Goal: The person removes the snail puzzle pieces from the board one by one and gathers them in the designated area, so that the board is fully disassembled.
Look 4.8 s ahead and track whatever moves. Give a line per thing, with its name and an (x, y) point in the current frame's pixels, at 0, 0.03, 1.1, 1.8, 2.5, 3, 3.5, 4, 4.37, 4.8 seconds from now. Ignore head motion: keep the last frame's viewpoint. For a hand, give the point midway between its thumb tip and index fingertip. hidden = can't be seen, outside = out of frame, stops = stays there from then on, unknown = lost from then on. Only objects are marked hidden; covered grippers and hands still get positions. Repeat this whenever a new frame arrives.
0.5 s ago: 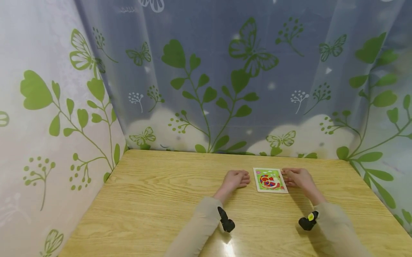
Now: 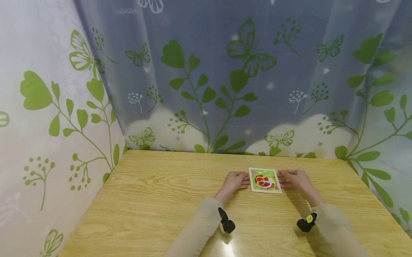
snail puzzle board: (265, 181) (265, 181) (260, 184) (254, 186) (247, 189) (245, 191) (241, 193) (238, 195) (235, 197) (234, 199)
green puzzle piece: (271, 174) (271, 174) (266, 177) (261, 180) (255, 182) (252, 184) (248, 185) (245, 187) (242, 189) (241, 191)
green puzzle piece with red tip: (263, 173) (263, 173) (259, 177) (253, 179) (247, 182) (244, 183) (240, 185) (237, 187) (234, 189) (233, 191)
green puzzle piece with pink flower: (256, 173) (256, 173) (250, 176) (245, 178) (238, 180) (235, 183) (232, 184) (229, 187) (225, 188) (224, 190)
left hand: (245, 171) (245, 171) (240, 174) (235, 177) (229, 178) (226, 180) (222, 183) (218, 185) (215, 187) (214, 189)
right hand: (276, 170) (276, 170) (272, 174) (267, 175) (261, 179) (257, 181) (255, 183) (251, 185) (249, 186) (248, 188)

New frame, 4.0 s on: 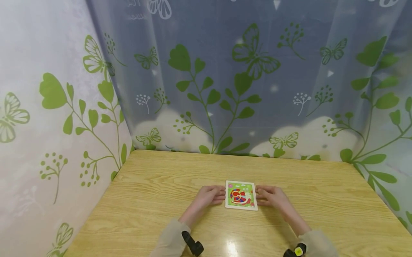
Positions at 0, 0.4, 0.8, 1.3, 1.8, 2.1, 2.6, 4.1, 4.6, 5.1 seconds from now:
snail puzzle board: (241, 195) (238, 197) (238, 199) (238, 201) (238, 203) stops
green puzzle piece: (248, 188) (245, 190) (245, 191) (245, 194) stops
green puzzle piece with red tip: (241, 187) (238, 189) (237, 191) (237, 193) stops
green puzzle piece with pink flower: (232, 187) (229, 188) (228, 190) (228, 192) (228, 194) (228, 194) (228, 195) (228, 195) hidden hidden
left hand: (222, 185) (219, 187) (218, 189) (218, 191) (217, 194) (217, 194) (215, 193) (241, 176) (246, 183) (247, 185)
right hand: (255, 185) (253, 187) (252, 189) (252, 192) (252, 193) (252, 194) (252, 193) (241, 215) stops

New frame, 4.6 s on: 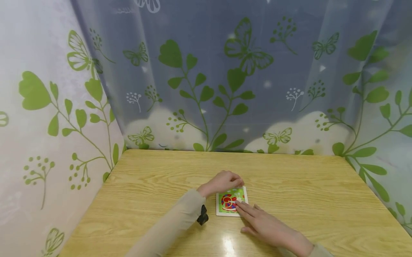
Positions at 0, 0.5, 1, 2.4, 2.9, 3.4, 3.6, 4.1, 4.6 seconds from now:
green puzzle piece: (240, 193) (240, 193) (240, 193) (240, 193) (241, 192) (241, 191) (240, 191) (240, 191) (232, 186)
left hand: (241, 180) (242, 182) (242, 184) (241, 184) (238, 185) (241, 183) (240, 182) (239, 184) (231, 179)

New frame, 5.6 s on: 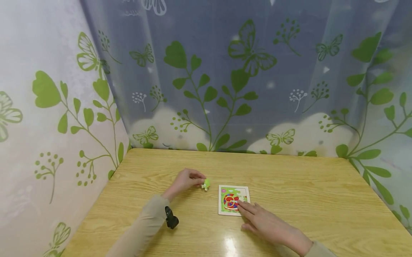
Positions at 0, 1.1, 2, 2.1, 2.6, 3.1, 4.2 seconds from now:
green puzzle piece: (206, 184) (199, 180) stops
left hand: (205, 177) (200, 177) (200, 167) (201, 166) (208, 164) (219, 168) (238, 182)

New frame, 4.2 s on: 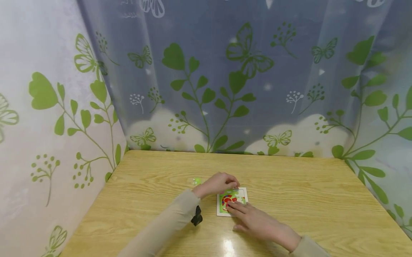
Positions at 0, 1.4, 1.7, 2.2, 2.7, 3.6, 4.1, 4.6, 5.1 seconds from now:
green puzzle piece with red tip: (232, 193) (233, 192) (233, 192) (233, 191) (231, 190) (222, 186) (208, 181) (191, 173) (182, 180)
left hand: (236, 183) (231, 186) (230, 186) (230, 186) (230, 185) (222, 178) (208, 174) (193, 167) (184, 173)

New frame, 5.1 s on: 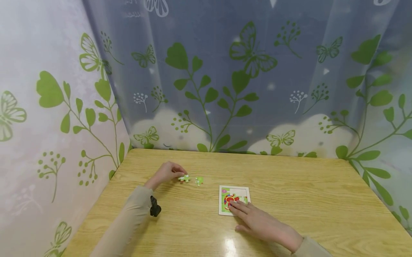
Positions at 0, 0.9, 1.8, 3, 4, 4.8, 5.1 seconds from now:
left hand: (187, 171) (186, 176) (188, 166) (223, 181) (228, 188) (229, 188) (229, 183)

